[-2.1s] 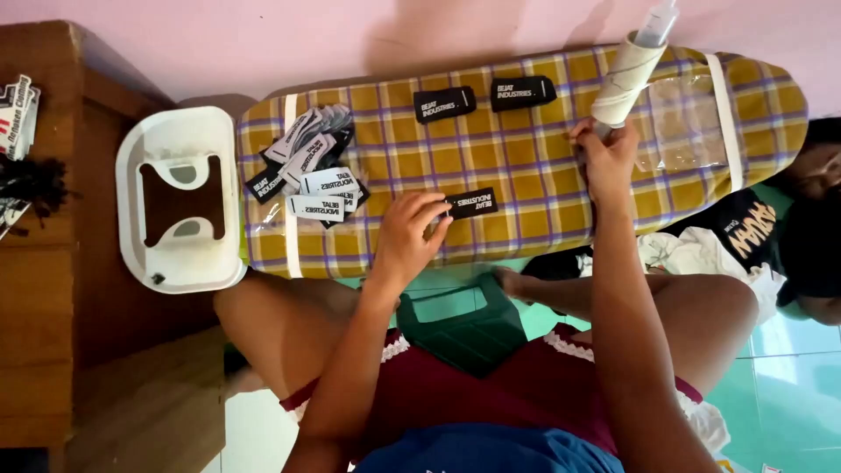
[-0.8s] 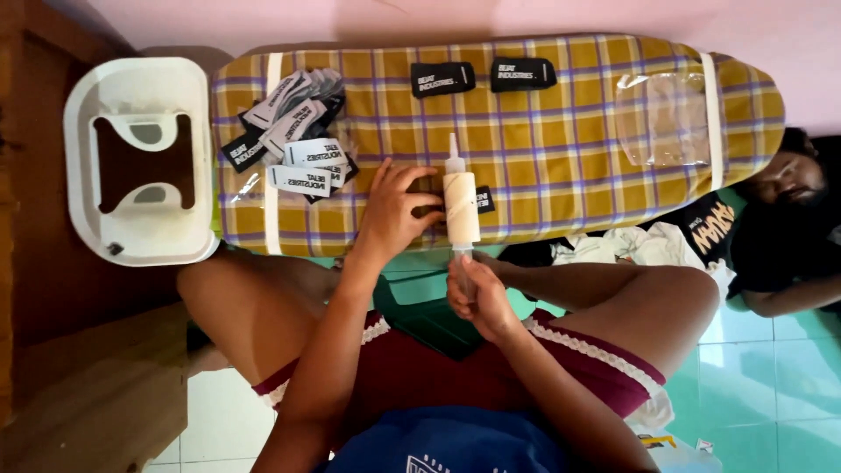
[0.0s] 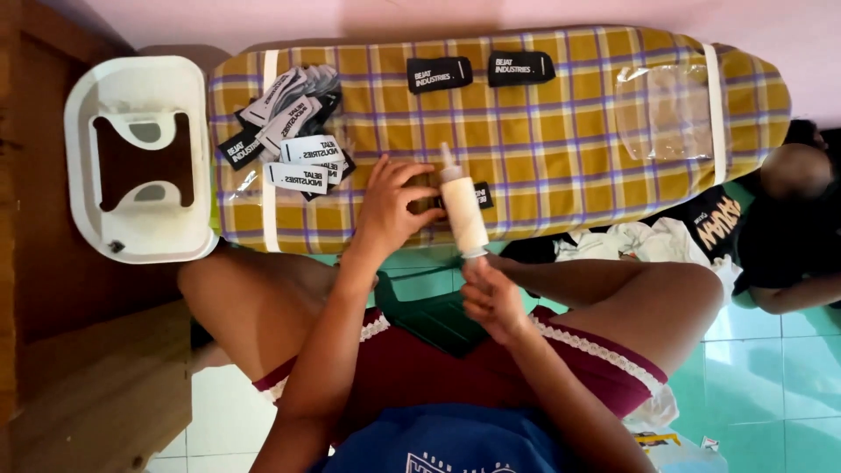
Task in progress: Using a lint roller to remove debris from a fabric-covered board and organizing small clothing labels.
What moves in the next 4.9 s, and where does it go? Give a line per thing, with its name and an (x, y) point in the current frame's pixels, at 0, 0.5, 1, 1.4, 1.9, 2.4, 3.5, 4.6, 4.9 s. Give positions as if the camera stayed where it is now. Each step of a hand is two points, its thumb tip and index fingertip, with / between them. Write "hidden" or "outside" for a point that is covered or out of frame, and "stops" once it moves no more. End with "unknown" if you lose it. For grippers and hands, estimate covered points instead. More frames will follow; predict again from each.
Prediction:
lint roller with cream roll: (464, 217) (477, 211) (501, 203) (481, 214) (528, 199) (461, 213) (458, 213) (497, 215) (454, 207)
black label with white back: (481, 196) (445, 205) (460, 202) (446, 205) (462, 202) (478, 200) (480, 207) (462, 208) (442, 202)
left hand: (446, 207)/(437, 194) (447, 207)/(438, 193) (446, 208)/(436, 195) (443, 199)/(434, 195) (442, 202)/(435, 196) (442, 204)/(433, 196) (439, 203)/(435, 195) (444, 211)/(443, 208) (426, 204)/(433, 198)
right hand: (484, 261)/(475, 281) (498, 266)/(492, 282) (520, 256)/(510, 277) (493, 271)/(478, 285) (545, 254)/(534, 249) (472, 282)/(489, 252) (410, 295)/(428, 290) (441, 285)/(462, 294) (395, 268)/(415, 276)

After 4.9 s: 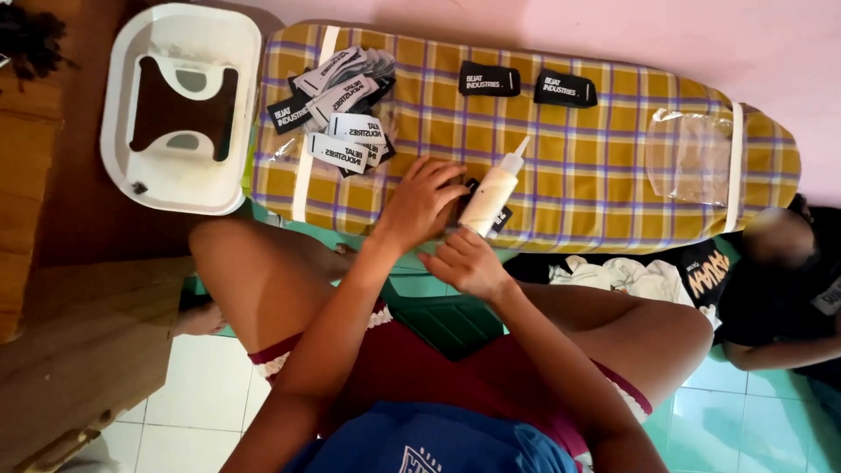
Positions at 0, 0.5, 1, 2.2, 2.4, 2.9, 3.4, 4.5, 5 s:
lint roller with cream roll: (489, 202) (503, 212) (522, 203) (547, 214) (522, 192) (494, 197) (528, 220) (515, 209) (484, 203)
black label with white back: (473, 197) (478, 198) (483, 197) (489, 203) (481, 199) (476, 197) (489, 205) (482, 199) (501, 209)
right hand: (421, 252)/(438, 263) (433, 265)/(450, 279) (435, 259)/(452, 274) (475, 269)/(487, 288) (447, 263)/(459, 284) (425, 274)/(436, 280) (451, 296)/(463, 308) (432, 254)/(444, 269) (428, 259)/(441, 269)

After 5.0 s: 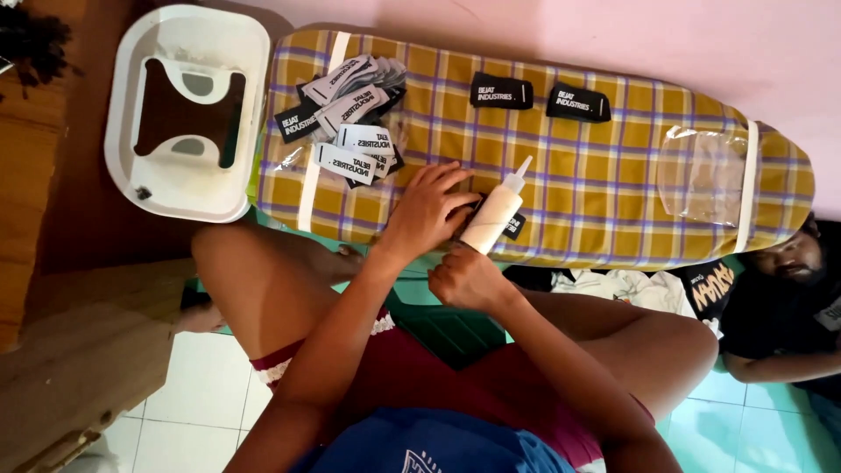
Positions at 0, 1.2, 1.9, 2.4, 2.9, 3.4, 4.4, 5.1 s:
lint roller with cream roll: (493, 218) (500, 213) (556, 228) (497, 211) (536, 227) (499, 214) (604, 222) (600, 235)
left hand: (468, 212)/(475, 202) (469, 212)/(476, 201) (474, 209)/(479, 196) (470, 212)/(475, 200) (472, 209)/(482, 194) (470, 218)/(477, 207) (488, 234)/(490, 196) (494, 238)/(501, 234)
right hand: (433, 272)/(447, 283) (442, 279)/(458, 285) (486, 291)/(499, 300) (457, 281)/(466, 288) (487, 302)/(500, 310) (451, 292)/(468, 304) (517, 299)/(535, 308) (558, 306)/(569, 285)

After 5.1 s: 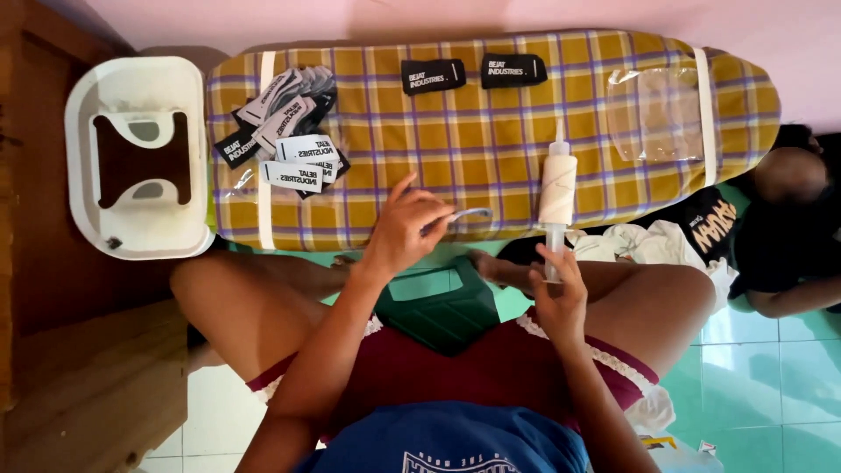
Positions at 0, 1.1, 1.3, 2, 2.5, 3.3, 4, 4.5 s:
lint roller with cream roll: (557, 193) (457, 207) (492, 197) (490, 192) (487, 187) (451, 196) (564, 103) (592, 97)
black label with white back: (468, 214) (427, 195) (441, 189) (440, 190) (445, 189) (462, 180) (451, 192) (454, 189)
left hand: (451, 217)/(457, 212) (419, 190)/(412, 175) (419, 190)/(413, 175) (420, 191)/(411, 176) (423, 191)/(414, 173) (424, 193)/(418, 181) (457, 211)/(442, 187) (451, 197)/(454, 179)
right hand: (532, 272)/(537, 249) (468, 253)/(455, 259) (499, 244)/(484, 251) (498, 238)/(482, 245) (498, 234)/(486, 246) (461, 241)/(463, 264) (562, 151)/(553, 185) (583, 147)/(568, 159)

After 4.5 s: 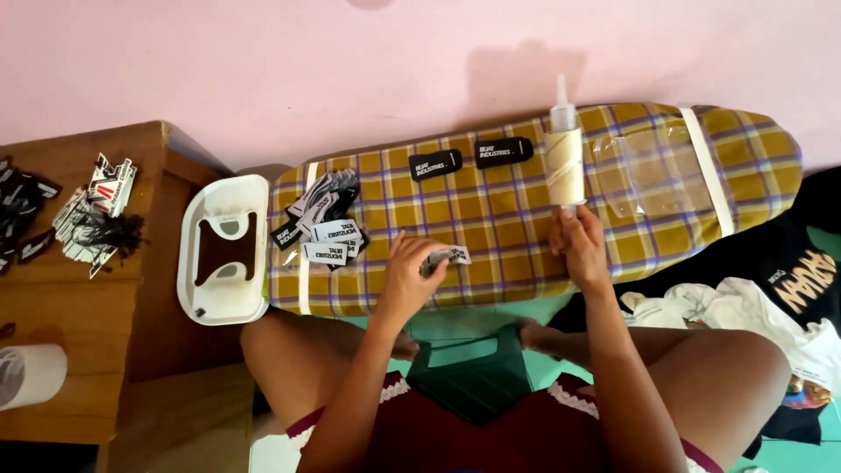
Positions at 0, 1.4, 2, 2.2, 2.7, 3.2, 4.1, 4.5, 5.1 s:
lint roller with cream roll: (565, 167) (574, 166) (575, 164) (579, 165) (580, 164) (580, 165) (581, 165) (581, 164) (471, 232)
black label with white back: (449, 256) (443, 166) stops
black label with white back: hidden hidden hidden hidden hidden hidden (298, 227) (450, 244) (443, 253)
left hand: (448, 263)/(449, 247) (468, 198)/(447, 157) (455, 197)/(423, 159) (455, 197)/(424, 163) (445, 202)/(415, 157) (335, 232)/(303, 218) (319, 218)/(316, 212) (454, 253)/(443, 229) (447, 280)/(436, 274)
right hand: (566, 210)/(554, 222) (570, 208)/(556, 219) (572, 207)/(559, 216) (576, 208)/(561, 217) (576, 208)/(562, 215) (576, 209)/(562, 216) (576, 207)/(562, 215) (576, 207)/(564, 215) (489, 273)/(499, 264)

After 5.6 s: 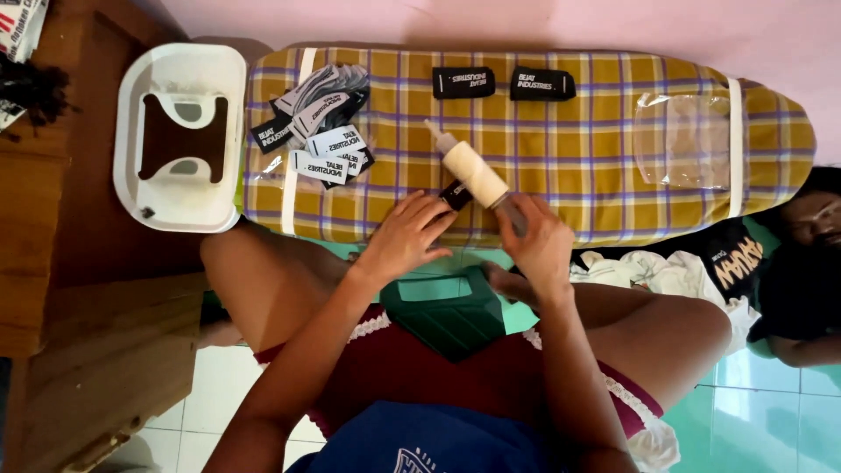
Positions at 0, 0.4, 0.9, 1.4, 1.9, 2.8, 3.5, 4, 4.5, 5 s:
lint roller with cream roll: (477, 176) (458, 198) (456, 193) (456, 193) (458, 180) (470, 194) (486, 172) (477, 166) (453, 190) (447, 200)
black label with white back: (457, 193) (462, 175) (465, 176) (455, 188) (445, 200) (450, 196) (456, 189) (449, 179) stops
left hand: (454, 249)/(455, 218) (455, 236)/(452, 215) (455, 237)/(450, 217) (452, 237)/(449, 217) (453, 236)/(449, 216) (451, 237)/(448, 218) (455, 239)/(451, 216) (458, 191)/(426, 129) (442, 206)/(413, 140) (440, 213)/(435, 168)
right hand: (497, 213)/(507, 204) (486, 226)/(495, 217) (489, 224)/(498, 215) (493, 225)/(502, 215) (507, 225)/(514, 215) (519, 249)/(523, 243) (538, 239)/(544, 234) (524, 235)/(531, 232) (502, 239)/(503, 233) (473, 235)/(484, 224)

